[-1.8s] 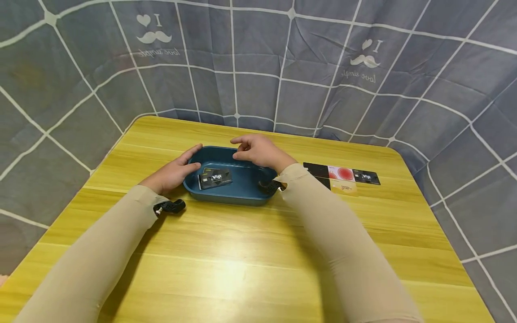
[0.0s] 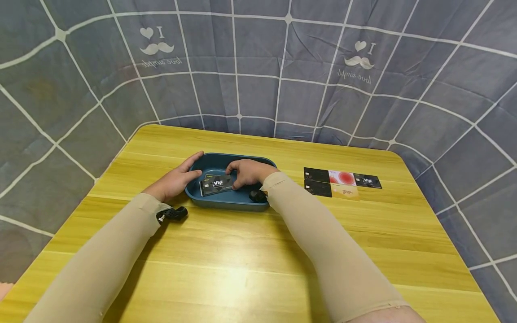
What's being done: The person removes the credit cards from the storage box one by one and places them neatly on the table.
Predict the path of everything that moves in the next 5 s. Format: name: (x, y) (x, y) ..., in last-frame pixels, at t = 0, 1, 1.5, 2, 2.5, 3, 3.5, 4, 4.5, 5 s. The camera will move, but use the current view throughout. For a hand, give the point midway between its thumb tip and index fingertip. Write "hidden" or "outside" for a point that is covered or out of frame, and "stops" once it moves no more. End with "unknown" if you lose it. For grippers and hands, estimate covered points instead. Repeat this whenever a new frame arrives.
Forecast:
black VIP card: (217, 184) (217, 185) (217, 183) (215, 180) (215, 178) (215, 176) (220, 173) (244, 159) (322, 152) (373, 177)
right hand: (226, 182) (226, 181) (226, 181) (224, 177) (223, 173) (224, 170) (229, 166) (254, 153) (333, 151) (384, 176)

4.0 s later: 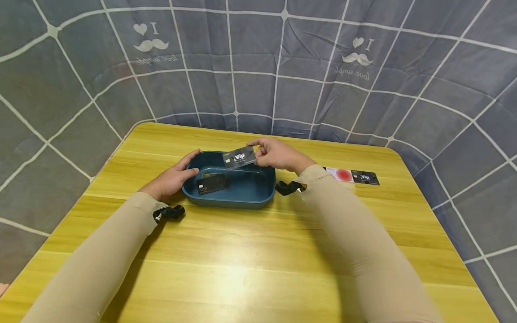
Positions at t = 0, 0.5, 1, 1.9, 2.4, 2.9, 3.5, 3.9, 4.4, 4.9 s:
black VIP card: (239, 158) (318, 151) (369, 176) (375, 185) (375, 187) (375, 187) (372, 193) stops
right hand: (249, 153) (328, 150) (380, 175) (385, 185) (384, 188) (384, 188) (383, 194) (379, 198) stops

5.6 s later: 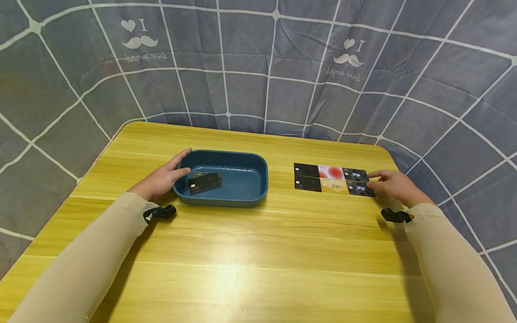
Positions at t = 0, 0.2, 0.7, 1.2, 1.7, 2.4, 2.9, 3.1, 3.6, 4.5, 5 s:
right hand: (364, 182) (356, 172) (329, 156) (294, 144) (262, 137) (232, 142) (205, 148) (200, 151) (199, 165) (209, 180) (209, 181)

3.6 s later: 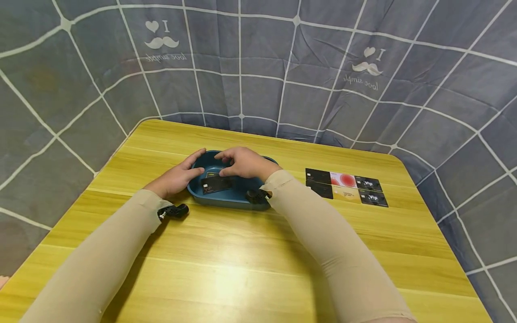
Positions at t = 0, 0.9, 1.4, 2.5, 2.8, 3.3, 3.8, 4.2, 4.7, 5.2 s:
right hand: (214, 166) (222, 181) (222, 182) (224, 182) (225, 182) (225, 181) (224, 178) (225, 176) (224, 173) (224, 170)

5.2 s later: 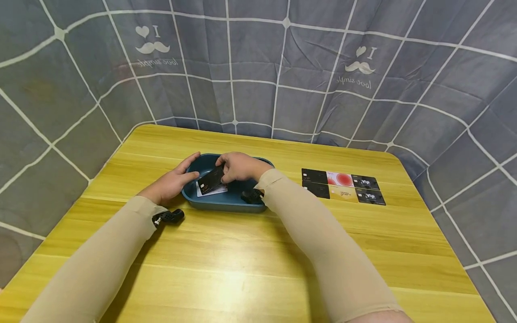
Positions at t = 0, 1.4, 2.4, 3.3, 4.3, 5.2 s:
plain black chip card: (212, 180) (295, 155) (325, 199) (326, 204) stops
right hand: (216, 173) (299, 152) (329, 201) (330, 207) stops

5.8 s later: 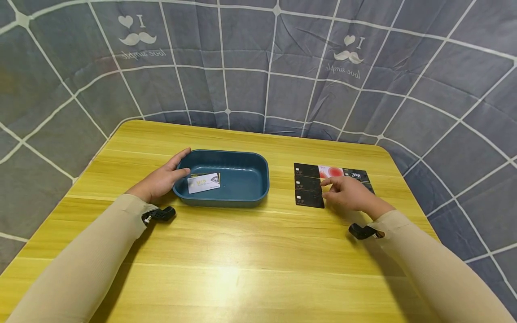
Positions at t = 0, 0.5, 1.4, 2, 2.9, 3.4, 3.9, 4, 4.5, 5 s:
right hand: (320, 192) (300, 163) (238, 140) (207, 145) (193, 163) (196, 172) (202, 181) stops

